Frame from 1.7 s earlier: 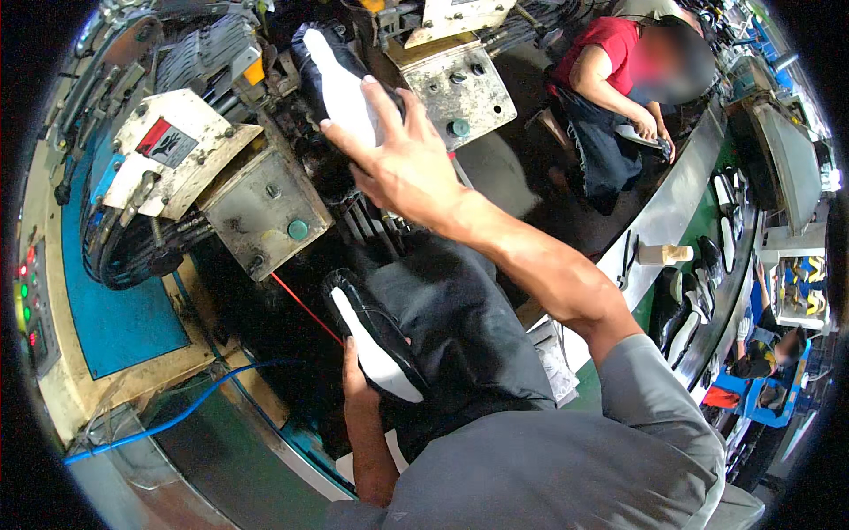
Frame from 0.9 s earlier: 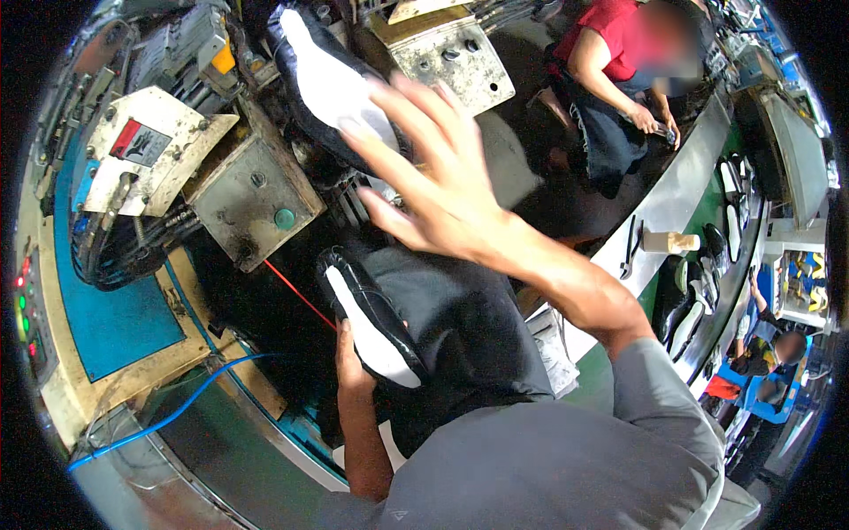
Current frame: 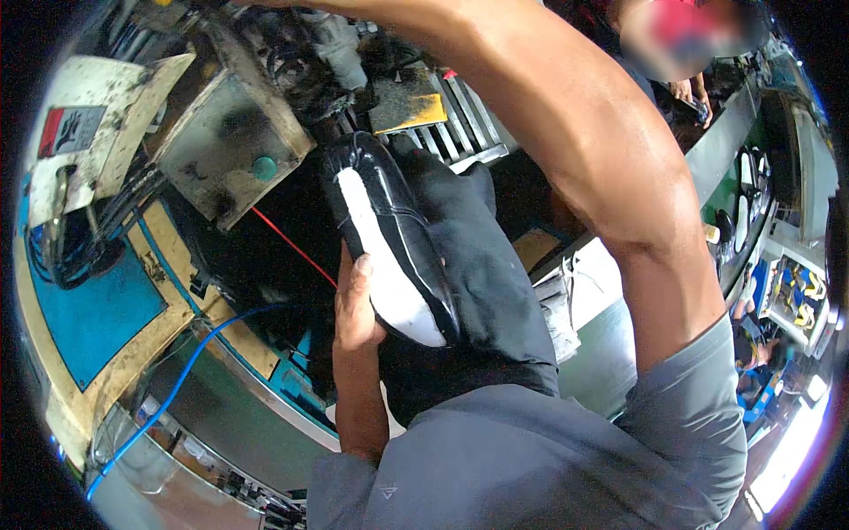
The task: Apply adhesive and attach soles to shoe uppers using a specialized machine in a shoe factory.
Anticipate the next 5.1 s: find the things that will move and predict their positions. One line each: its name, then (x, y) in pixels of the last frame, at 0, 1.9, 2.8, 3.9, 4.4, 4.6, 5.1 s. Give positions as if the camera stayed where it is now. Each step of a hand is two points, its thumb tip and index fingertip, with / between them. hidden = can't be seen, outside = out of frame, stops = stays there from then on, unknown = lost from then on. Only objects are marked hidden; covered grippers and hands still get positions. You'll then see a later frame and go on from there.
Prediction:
black shoe with white insole: (683, 285) (683, 285) (706, 297) (517, 362) (498, 357) (489, 358) (483, 349)
left hand: (362, 258)/(389, 228) (249, 353)/(246, 338) (344, 296)/(340, 278) (504, 296)/(486, 236) (463, 287)/(467, 256) (453, 301)/(456, 271) (463, 305)/(453, 256)
right hand: (296, 27)/outside (550, 296)/(540, 300) (659, 263)/(668, 273) (496, 323)/(518, 262) (482, 335)/(506, 272) (471, 368)/(498, 296) (504, 339)/(504, 285)

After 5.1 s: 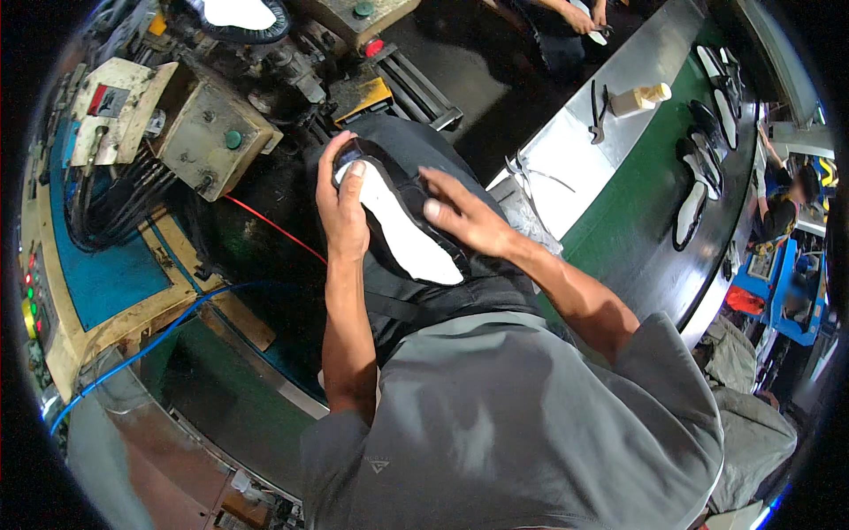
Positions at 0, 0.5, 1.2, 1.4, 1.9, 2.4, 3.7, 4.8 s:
black shoe with white insole: (239, 13) (239, 13) (239, 13) (239, 13) (239, 13) (239, 13) (210, 61) (277, 155)
black shoe with white insole: (399, 220) (414, 209) (416, 208) (421, 209) (427, 209) (434, 203) outside hidden
left hand: (354, 165)/(343, 135) (374, 163)/(360, 142) (349, 131)/(383, 122) (369, 132)/(389, 124) (385, 125)/(404, 118) (390, 156)/(397, 139) (187, 67)/(213, 63) (248, 162)/(290, 145)
right hand: (423, 211)/(422, 172) (408, 170)/(412, 144) (374, 128)/(359, 132) (377, 136)/(371, 132) (391, 132)/(387, 132) (412, 175)/(420, 134) (311, 39)/(251, 8) (238, 41)/(216, 22)

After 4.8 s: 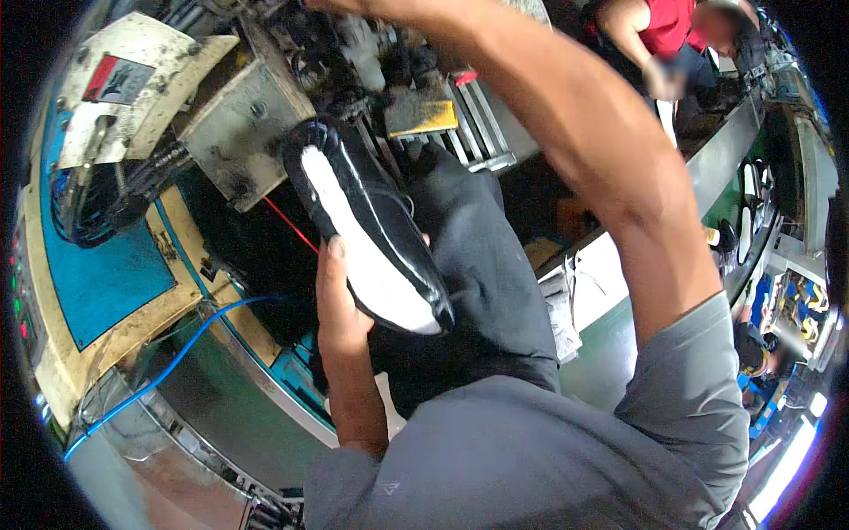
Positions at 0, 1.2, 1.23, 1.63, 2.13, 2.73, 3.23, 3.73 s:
black shoe with white insole: (369, 232) (465, 311) (472, 317) (487, 339) (464, 344) (329, 390) hidden hidden
left hand: (334, 239)/(375, 207) (388, 233)/(386, 202) (391, 235)/(392, 203) (396, 240)/(409, 225) (391, 255)/(403, 236) (324, 364)/(335, 333) (231, 338)/(221, 328) (413, 245)/(414, 224)
right hand: (346, 43)/outside (483, 262)/(441, 236) (488, 267)/(445, 238) (498, 284)/(455, 251) (468, 283)/(445, 252) (474, 285)/(463, 266) (527, 261)/(515, 248) (621, 365)/(622, 366)

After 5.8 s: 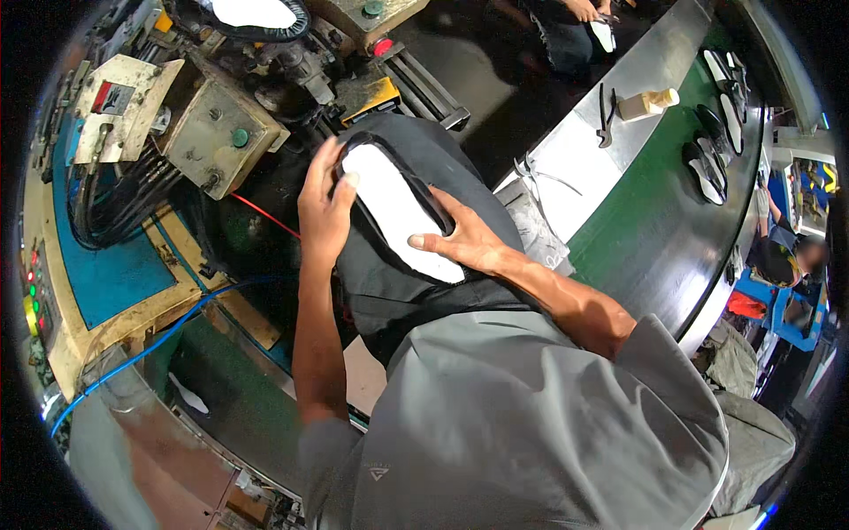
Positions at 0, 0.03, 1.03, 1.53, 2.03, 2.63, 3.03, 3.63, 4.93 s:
black shoe with white insole: (397, 209) (398, 212) (419, 219) (371, 223) (391, 217) (395, 200) (407, 197) (404, 196) (410, 201)
silver lasting pliers: (535, 178) (535, 178) (535, 178) (535, 178) (535, 178) (535, 178) (535, 178) (456, 156) (435, 144)
left hand: (348, 174)/(343, 148) (347, 167)/(342, 144) (387, 160)/(384, 134) (344, 259)/(301, 169) (394, 231)/(359, 180) (378, 210)/(382, 188) (390, 228)/(393, 185) (411, 212)/(380, 188) (402, 180)/(379, 185)
right hand: (413, 240)/(433, 186) (415, 241)/(434, 186) (400, 178)/(402, 130) (418, 276)/(430, 192) (433, 221)/(427, 160) (451, 196)/(451, 177) (546, 201)/(555, 179) (467, 172)/(486, 183) (447, 156)/(462, 152)

